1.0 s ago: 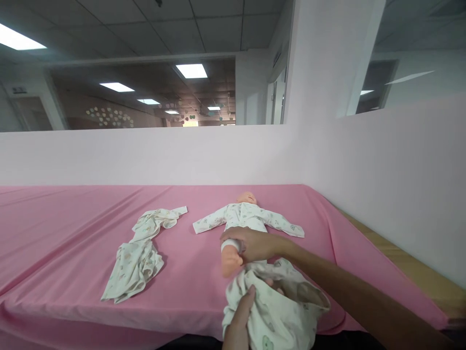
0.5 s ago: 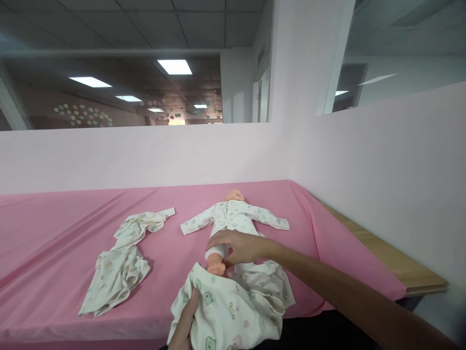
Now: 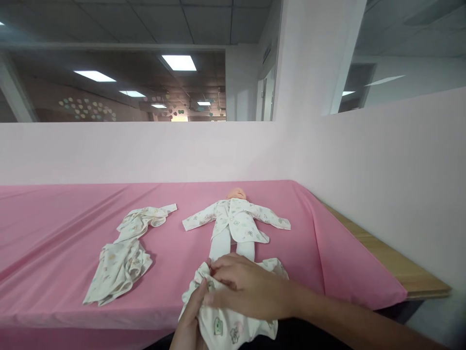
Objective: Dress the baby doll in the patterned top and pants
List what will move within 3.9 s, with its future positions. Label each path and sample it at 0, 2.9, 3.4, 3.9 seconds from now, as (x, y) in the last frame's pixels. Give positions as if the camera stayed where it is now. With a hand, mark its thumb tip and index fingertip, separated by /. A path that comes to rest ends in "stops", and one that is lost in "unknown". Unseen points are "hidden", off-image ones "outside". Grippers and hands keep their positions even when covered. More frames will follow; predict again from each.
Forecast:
white patterned baby pants: (233, 316) (245, 247) (252, 253) (249, 254)
left hand: (211, 276)/(222, 261) (246, 232)/(238, 234) (238, 236)/(236, 248) (247, 220)/(242, 226)

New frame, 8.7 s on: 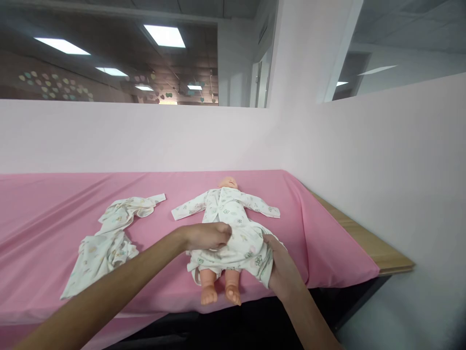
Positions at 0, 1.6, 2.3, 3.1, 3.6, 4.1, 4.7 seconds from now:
white patterned baby pants: (239, 249) (237, 282) (242, 274) (236, 266) (239, 264) (236, 257) (234, 263)
right hand: (259, 230)/(249, 226) (242, 283)/(234, 295) unknown

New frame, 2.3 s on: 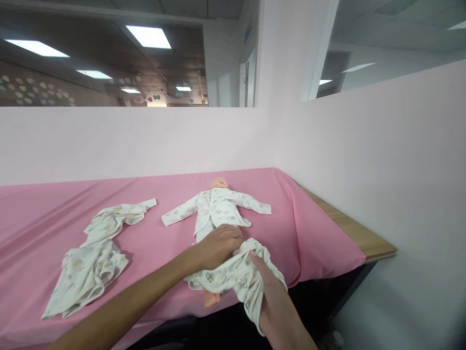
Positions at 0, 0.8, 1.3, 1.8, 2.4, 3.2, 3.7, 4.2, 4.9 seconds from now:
white patterned baby pants: (237, 273) (230, 266) (232, 263) (229, 257) (228, 263) (220, 270) (222, 250) (222, 252) (223, 256)
white patterned baby top: (218, 207) (218, 207) (218, 207) (218, 207) (218, 207) (218, 207) (218, 207) (218, 195) (217, 195)
left hand: (233, 247)/(238, 255) (239, 279)/(251, 267) (235, 259)/(237, 268) (226, 257)/(237, 245) (213, 269)/(211, 253) (195, 270)/(187, 266) (201, 229)/(198, 235) (207, 203)/(204, 197) unknown

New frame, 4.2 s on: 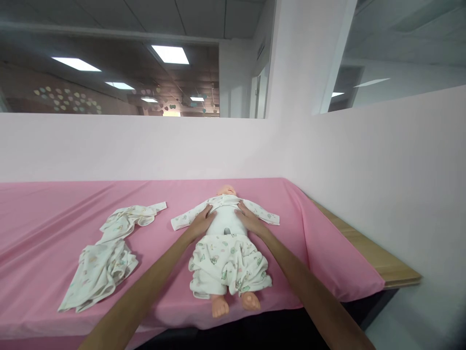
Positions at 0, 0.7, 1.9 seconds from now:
right hand: (235, 209)/(234, 203) (248, 250)/(249, 249) (251, 230)/(255, 229)

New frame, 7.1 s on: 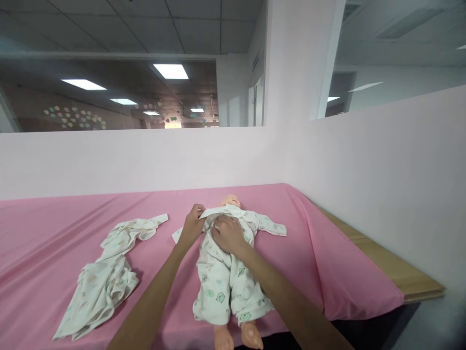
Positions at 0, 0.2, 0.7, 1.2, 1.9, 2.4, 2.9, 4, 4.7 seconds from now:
white patterned baby top: (229, 213) (229, 213) (228, 215) (229, 218) (229, 223) (229, 224) (228, 223) stops
left hand: (208, 214)/(206, 211) (209, 224)/(208, 221) (209, 231)/(211, 232) (194, 240)/(193, 244) (205, 241)/(202, 246) (195, 249)/(199, 245) (218, 242)/(212, 249) (225, 225)/(224, 230) (224, 225)/(223, 230)
right hand: (215, 225)/(215, 228) (218, 223)/(217, 221) (219, 221)/(218, 223) (226, 219)/(225, 217) (258, 238)/(256, 244) (265, 241)/(258, 240) (231, 240)/(233, 248) (231, 205)/(230, 207) (234, 203)/(235, 205)

